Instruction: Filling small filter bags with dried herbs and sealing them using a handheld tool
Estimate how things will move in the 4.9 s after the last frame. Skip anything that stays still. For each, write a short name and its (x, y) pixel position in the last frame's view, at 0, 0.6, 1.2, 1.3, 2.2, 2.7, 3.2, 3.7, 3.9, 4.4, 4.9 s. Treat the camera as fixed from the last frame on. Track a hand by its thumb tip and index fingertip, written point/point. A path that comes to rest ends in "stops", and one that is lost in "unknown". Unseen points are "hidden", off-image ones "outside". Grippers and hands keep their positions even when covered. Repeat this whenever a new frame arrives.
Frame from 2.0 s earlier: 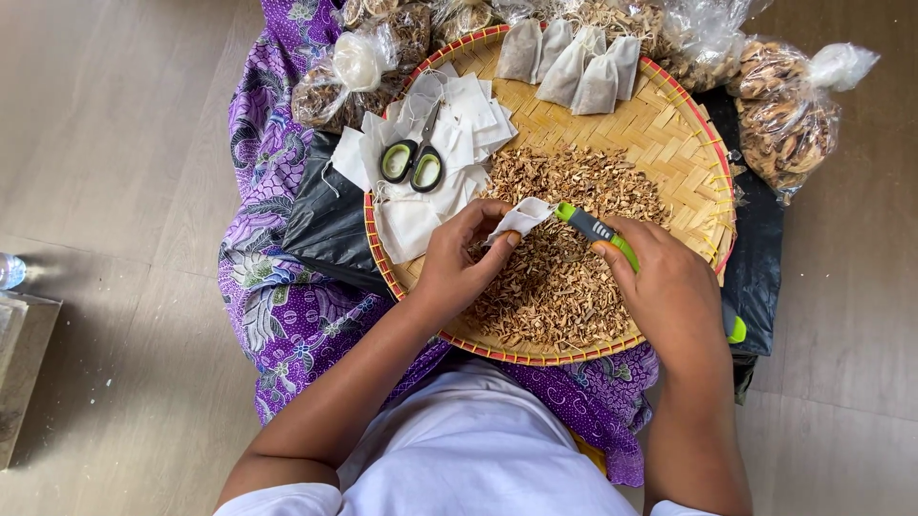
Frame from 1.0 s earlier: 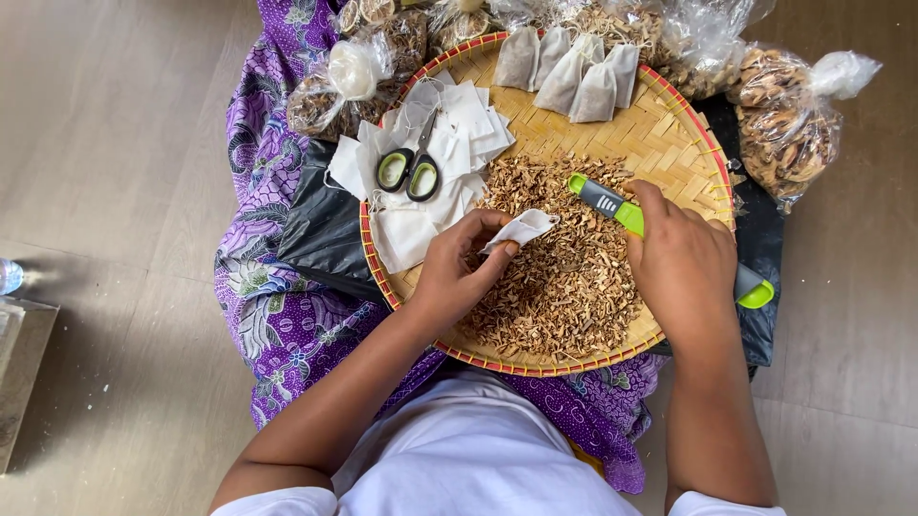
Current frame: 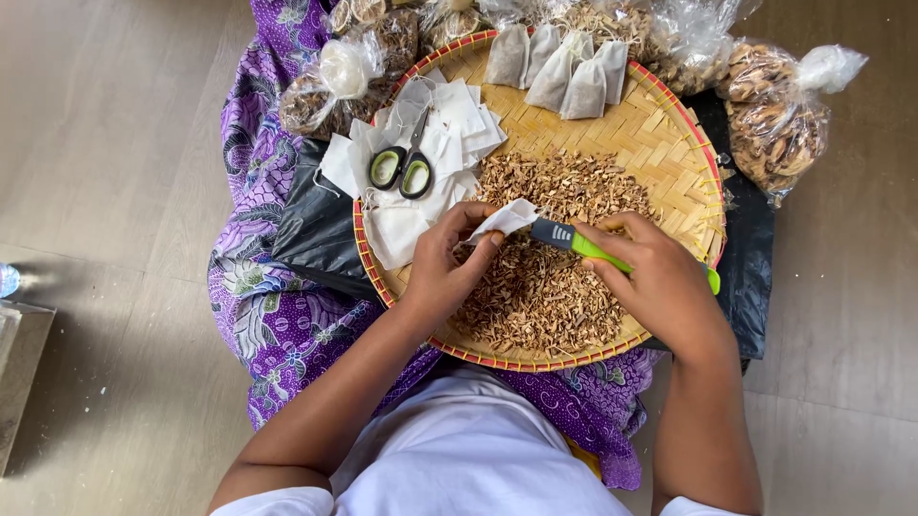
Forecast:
green and gray measuring spoon: (614, 252) (652, 245) (667, 243) (663, 244) (658, 239) (671, 237) (601, 266) stops
white drawstring filter bag: (503, 221) (507, 228) (510, 230) (511, 229) (511, 232) (513, 232) (513, 235) (526, 253) (524, 256) (525, 274) (512, 265)
left hand: (496, 237)/(497, 217) (503, 243)/(503, 222) (502, 245)/(504, 224) (499, 246)/(504, 223) (512, 248)/(507, 225) (513, 251)/(508, 227) (509, 252)/(504, 224) (518, 251)/(512, 241) (518, 253)/(513, 246) (525, 266)/(521, 258) (534, 276)/(535, 242)
right hand: (588, 261)/(575, 228) (628, 260)/(611, 213) (645, 254)/(642, 200) (640, 256)/(636, 201) (621, 247)/(607, 206) (627, 222)/(605, 211) (562, 261)/(566, 224) (542, 257)/(542, 255) (547, 259)/(555, 257) (541, 268)/(546, 264) (538, 265)/(538, 258)

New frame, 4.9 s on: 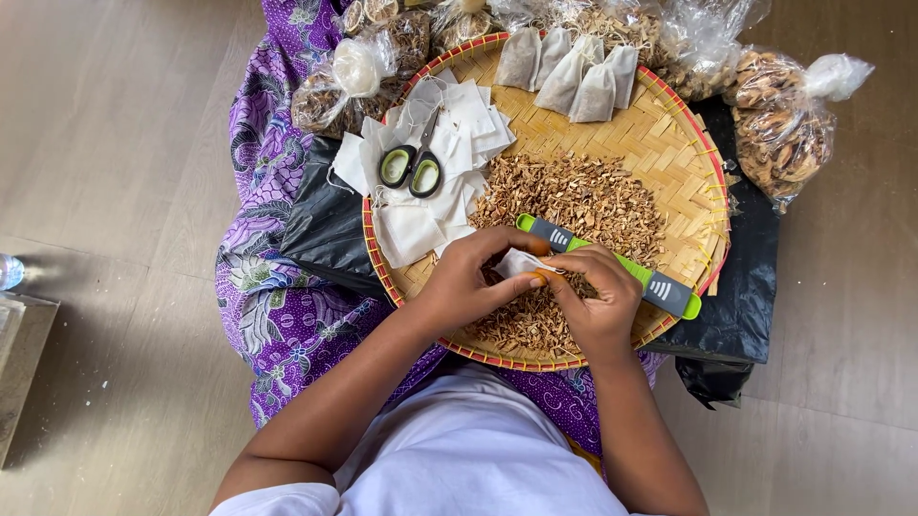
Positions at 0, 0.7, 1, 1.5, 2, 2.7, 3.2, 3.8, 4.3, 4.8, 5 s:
white drawstring filter bag: (521, 265) (510, 270) (501, 266) (500, 265) (501, 266) (512, 249) (536, 226) (538, 235) stops
left hand: (543, 276)/(544, 243) (536, 272)/(536, 259) (527, 270)/(530, 263) (527, 264)/(530, 253) (532, 264)/(530, 256) (543, 241)/(547, 230) (555, 200)/(550, 198) (538, 195)/(535, 198) (538, 199)/(539, 195) (554, 212)/(546, 184) (551, 211)/(541, 185)
right hand: (547, 266)/(546, 259) (546, 264)/(542, 259) (573, 259)/(570, 256) (545, 260)/(546, 253) (542, 265)/(540, 258) (561, 239)/(565, 227) (570, 198)/(569, 194) (562, 221)/(563, 220) (572, 216)/(578, 209) (570, 207)/(570, 204) (566, 212)/(564, 204)

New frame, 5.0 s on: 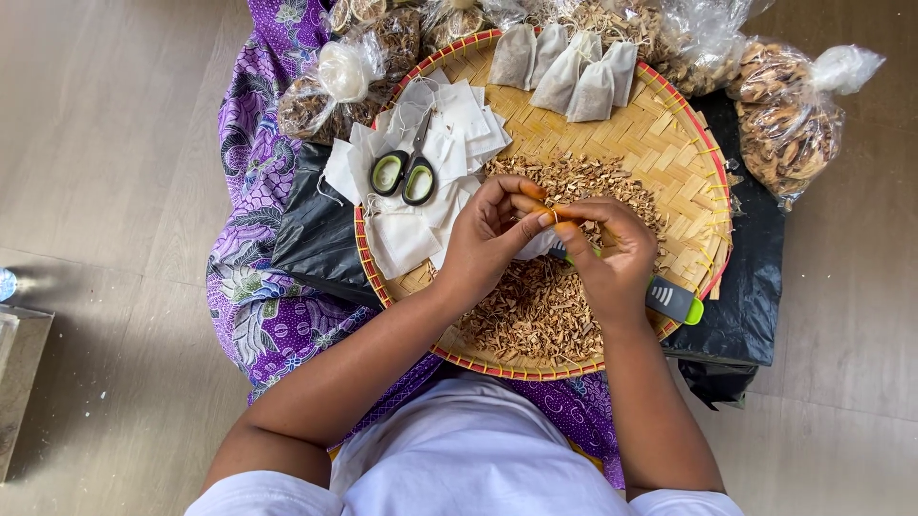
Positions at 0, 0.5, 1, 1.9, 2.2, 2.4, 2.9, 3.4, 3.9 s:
white drawstring filter bag: (536, 242) (534, 248) (532, 248) (552, 244) (547, 252) (554, 244) (552, 242) (543, 249) (550, 259)
left hand: (550, 218)/(540, 191) (551, 217)/(546, 197) (557, 230)/(553, 190) (541, 210)/(546, 205) (544, 211)/(545, 200) (557, 225)/(552, 195) (554, 215)/(555, 199) (532, 204)/(540, 200) (547, 215)/(548, 209)

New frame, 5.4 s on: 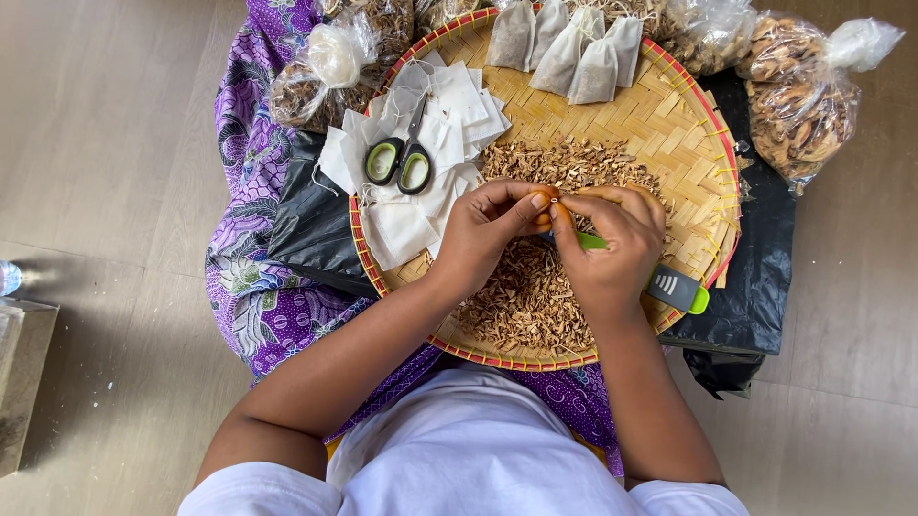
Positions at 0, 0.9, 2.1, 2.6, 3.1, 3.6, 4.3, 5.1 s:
white drawstring filter bag: hidden (546, 236) (546, 240) (545, 239) (548, 243) (553, 242) (544, 215) (555, 198)
left hand: (544, 198)/(550, 189) (555, 212)/(557, 203) (545, 208)/(546, 201) (544, 208)/(543, 201) (551, 212)/(550, 205) (554, 216)/(556, 210) (523, 184)/(526, 182) (555, 212)/(548, 192)
right hand: (562, 201)/(569, 201) (566, 215)/(568, 211) (557, 222)/(564, 206) (563, 211)/(582, 200) (564, 216)/(564, 199) (568, 215)/(566, 207) (587, 205)/(586, 209) (568, 210)/(578, 185)

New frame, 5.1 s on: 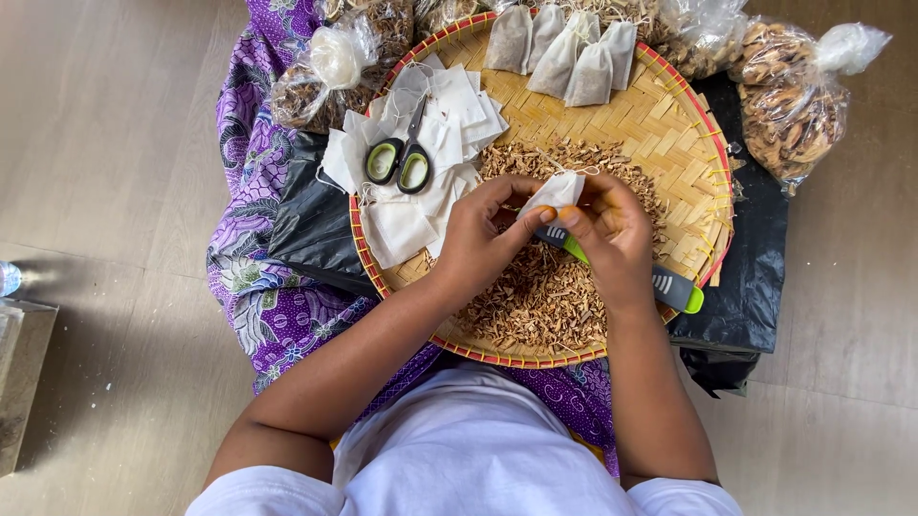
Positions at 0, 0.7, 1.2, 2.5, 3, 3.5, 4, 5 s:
white drawstring filter bag: (552, 196) (636, 88) (629, 71) stops
white drawstring filter bag: hidden hidden hidden (522, 207) (539, 210) (530, 216) (542, 223) (540, 229)
left hand: (553, 211)/(546, 191) (549, 218)/(560, 201) (542, 217)/(555, 205) (530, 214)/(511, 141) (547, 219)/(540, 197) (536, 218)/(531, 208) (535, 203)/(538, 212) (560, 238)/(559, 207)
right hand: (566, 209)/(575, 184) (648, 95)/(661, 75) (640, 64)/(668, 25) (529, 183)/(524, 166) (552, 213)/(586, 197) (550, 223)/(563, 212) (560, 231)/(562, 218) (546, 241)/(544, 216)

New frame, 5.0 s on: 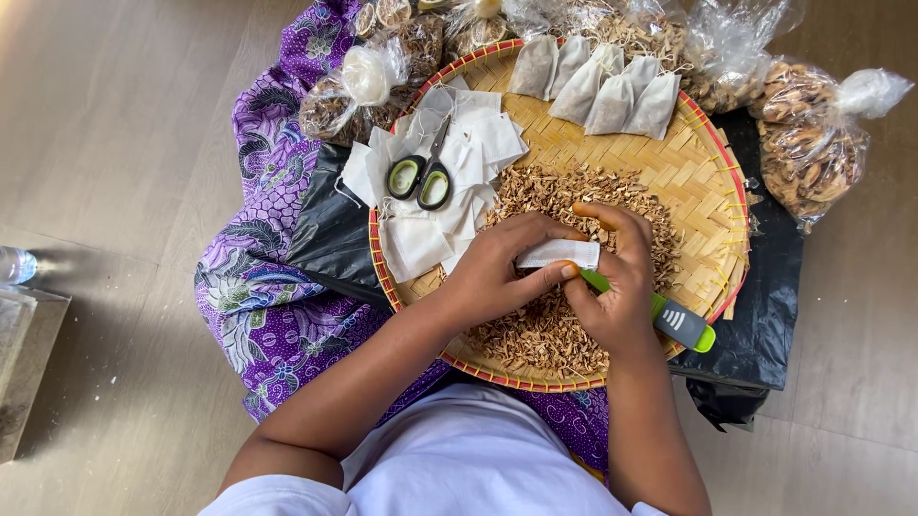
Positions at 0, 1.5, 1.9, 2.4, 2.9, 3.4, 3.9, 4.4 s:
green and gray measuring spoon: (620, 287) (623, 273) (664, 303) (747, 289) (614, 287) stops
white drawstring filter bag: (558, 255) (511, 212) (518, 214) (521, 218) (514, 212) stops
left hand: (578, 267)/(579, 236) (519, 211)/(524, 189) (526, 214)/(529, 199) (530, 218)/(532, 204) (522, 211)/(525, 195) stops
right hand: (562, 267)/(561, 242) (594, 277)/(594, 237) (644, 326)/(621, 287) (720, 291)/(719, 251) (590, 278)/(594, 231) (571, 238)/(566, 228) (560, 277)/(554, 269) (582, 301)/(577, 270)

